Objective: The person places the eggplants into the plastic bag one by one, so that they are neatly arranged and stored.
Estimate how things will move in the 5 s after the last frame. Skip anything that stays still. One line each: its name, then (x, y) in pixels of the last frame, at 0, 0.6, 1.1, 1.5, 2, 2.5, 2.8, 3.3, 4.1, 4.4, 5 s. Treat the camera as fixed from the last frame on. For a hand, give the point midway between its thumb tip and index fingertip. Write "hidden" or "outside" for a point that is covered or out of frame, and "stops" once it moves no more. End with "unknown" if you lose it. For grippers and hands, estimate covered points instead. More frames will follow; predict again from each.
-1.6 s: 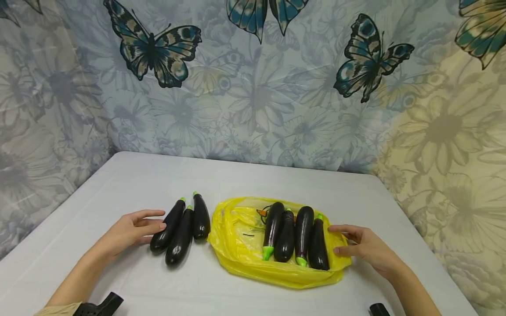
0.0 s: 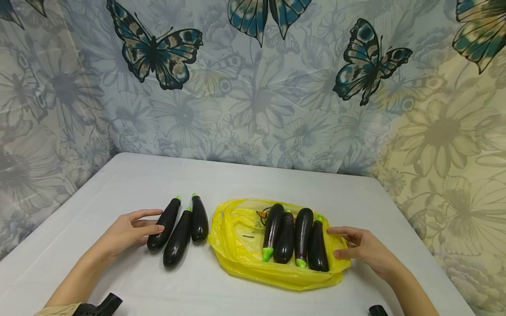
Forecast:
dark purple eggplant: (164, 224) (164, 224) (164, 224) (165, 224) (164, 222) (167, 218) (169, 217) (172, 218) (179, 223) (183, 222) (209, 226)
left hand: (168, 220) (167, 220) (167, 220) (167, 220) (167, 218) (168, 214) (168, 214) (171, 217) (179, 220) (182, 219) (210, 221)

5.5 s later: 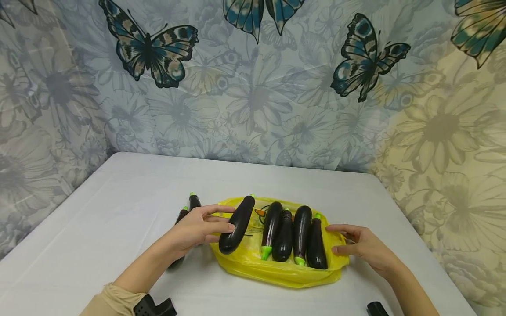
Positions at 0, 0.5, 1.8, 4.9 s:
dark purple eggplant: (237, 225) (247, 226) (254, 231) (256, 232)
left hand: (241, 220) (253, 221) (261, 228) (262, 230)

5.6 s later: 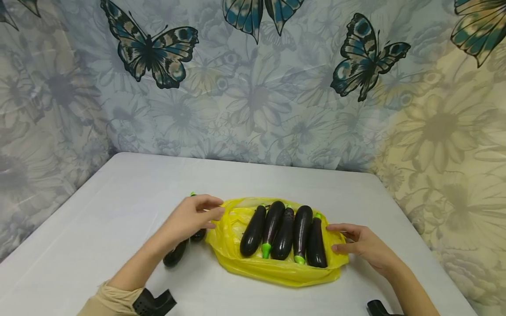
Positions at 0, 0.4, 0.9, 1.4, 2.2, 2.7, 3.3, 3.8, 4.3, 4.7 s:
dark purple eggplant: (176, 250) (176, 250) (176, 250) (179, 238) (168, 221) (171, 218) (173, 214) (174, 204) (171, 201) (172, 200)
left hand: (230, 209) (175, 205) (184, 220) (190, 232) (171, 216) (173, 216) (174, 211) (172, 206) stops

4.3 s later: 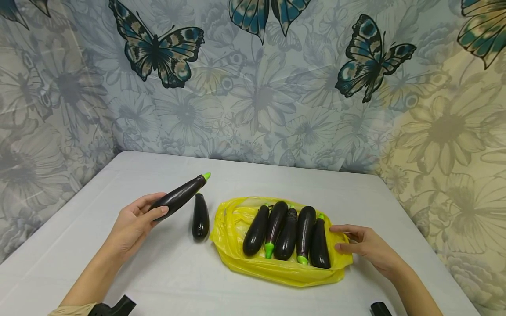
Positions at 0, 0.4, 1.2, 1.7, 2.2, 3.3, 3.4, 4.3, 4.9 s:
dark purple eggplant: (178, 197) (179, 197) (179, 201) (187, 188) (207, 186) (247, 220) (247, 220) (247, 225) (248, 226)
left hand: (173, 203) (173, 203) (172, 195) (181, 177) (211, 171) (257, 198) (257, 200) (255, 212) (256, 214)

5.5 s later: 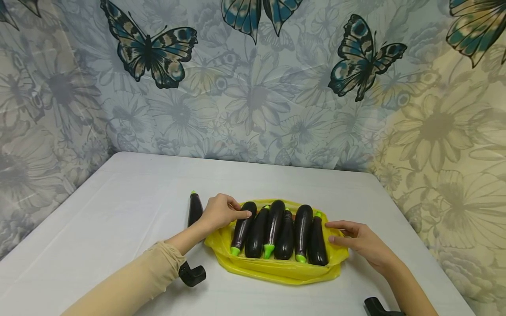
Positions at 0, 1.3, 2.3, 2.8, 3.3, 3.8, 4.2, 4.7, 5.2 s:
dark purple eggplant: (195, 211) (195, 211) (195, 211) (195, 211) (191, 214) (191, 214) (189, 212) (186, 211) (182, 206)
left hand: (252, 214) (230, 200) (197, 196) (194, 194) (201, 201) (208, 205) (207, 206) (205, 205) (204, 201)

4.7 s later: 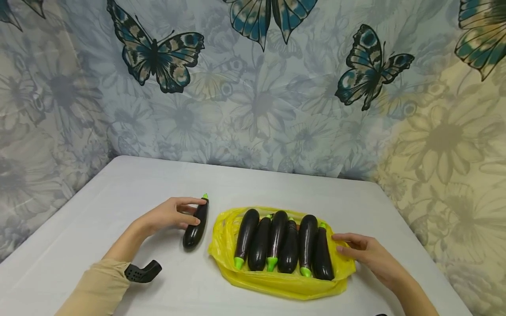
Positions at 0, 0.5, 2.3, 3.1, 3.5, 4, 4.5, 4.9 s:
dark purple eggplant: (196, 225) (193, 219) (224, 239) (220, 245) (224, 240) (224, 240) (227, 236) (227, 235)
left hand: (209, 212) (208, 209) (239, 229) (236, 236) (239, 229) (237, 233) (240, 230) (237, 225)

